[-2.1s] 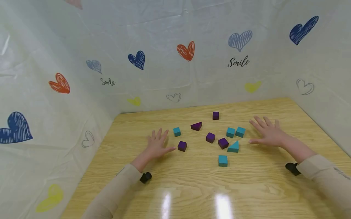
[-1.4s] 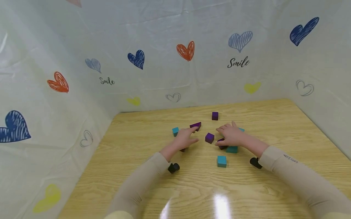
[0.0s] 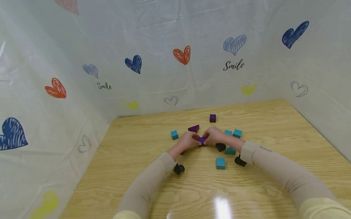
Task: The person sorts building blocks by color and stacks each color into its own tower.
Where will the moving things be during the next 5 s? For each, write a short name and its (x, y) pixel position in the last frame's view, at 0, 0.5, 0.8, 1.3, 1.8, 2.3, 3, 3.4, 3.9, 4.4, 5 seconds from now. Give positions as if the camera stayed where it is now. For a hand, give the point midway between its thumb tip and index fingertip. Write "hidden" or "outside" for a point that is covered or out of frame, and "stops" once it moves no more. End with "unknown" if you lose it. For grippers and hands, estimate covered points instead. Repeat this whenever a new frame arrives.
purple cube: (220, 147) (220, 147) (220, 147) (220, 147) (220, 147) (220, 147) (220, 146) (217, 141) (210, 140) (206, 140) (205, 140)
right hand: (202, 141) (201, 142) (200, 141) (199, 141) (202, 137) (218, 143) (220, 146) (217, 141) (209, 140) (205, 140) (204, 141)

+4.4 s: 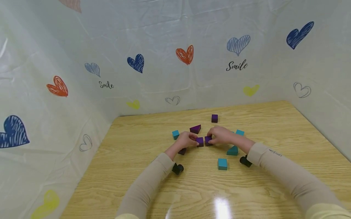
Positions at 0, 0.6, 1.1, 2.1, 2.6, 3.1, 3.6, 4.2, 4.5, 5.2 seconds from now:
right hand: (207, 141) (206, 142) (205, 142) (205, 133) (207, 119) (213, 116) stops

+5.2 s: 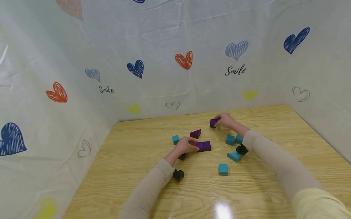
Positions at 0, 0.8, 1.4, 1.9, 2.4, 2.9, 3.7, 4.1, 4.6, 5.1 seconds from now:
purple cube: (213, 123) (212, 134) (208, 140) stops
right hand: (213, 122) (212, 135) (208, 140) stops

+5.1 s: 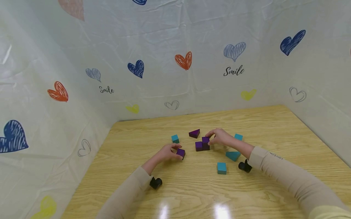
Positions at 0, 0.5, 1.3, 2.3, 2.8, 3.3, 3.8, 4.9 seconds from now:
purple cube: (181, 154) (181, 154) (185, 147) (193, 142) (197, 142) stops
left hand: (180, 153) (178, 155) (183, 148) (192, 143) (196, 142) stops

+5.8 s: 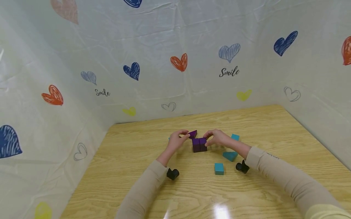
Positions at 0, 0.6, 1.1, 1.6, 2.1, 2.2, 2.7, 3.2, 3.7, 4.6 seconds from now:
purple triangular block: (192, 134) (193, 134) (194, 133) (194, 135) (194, 134) (194, 133) (193, 131) (196, 133) (199, 138) (199, 139)
left hand: (188, 134) (190, 136) (190, 136) (191, 136) (191, 135) (191, 134) (192, 131) (195, 133) (198, 138) (196, 141)

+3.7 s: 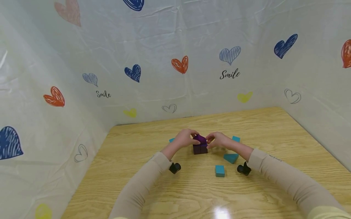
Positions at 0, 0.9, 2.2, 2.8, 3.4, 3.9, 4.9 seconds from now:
teal cube: (220, 171) (220, 171) (220, 171) (220, 171) (220, 171) (220, 170) (209, 164)
left hand: (199, 140) (197, 142) (193, 145) (193, 147) (212, 166) (218, 171) (207, 165)
right hand: (205, 145) (204, 144) (204, 144) (214, 140) (222, 165) (223, 174) (211, 166)

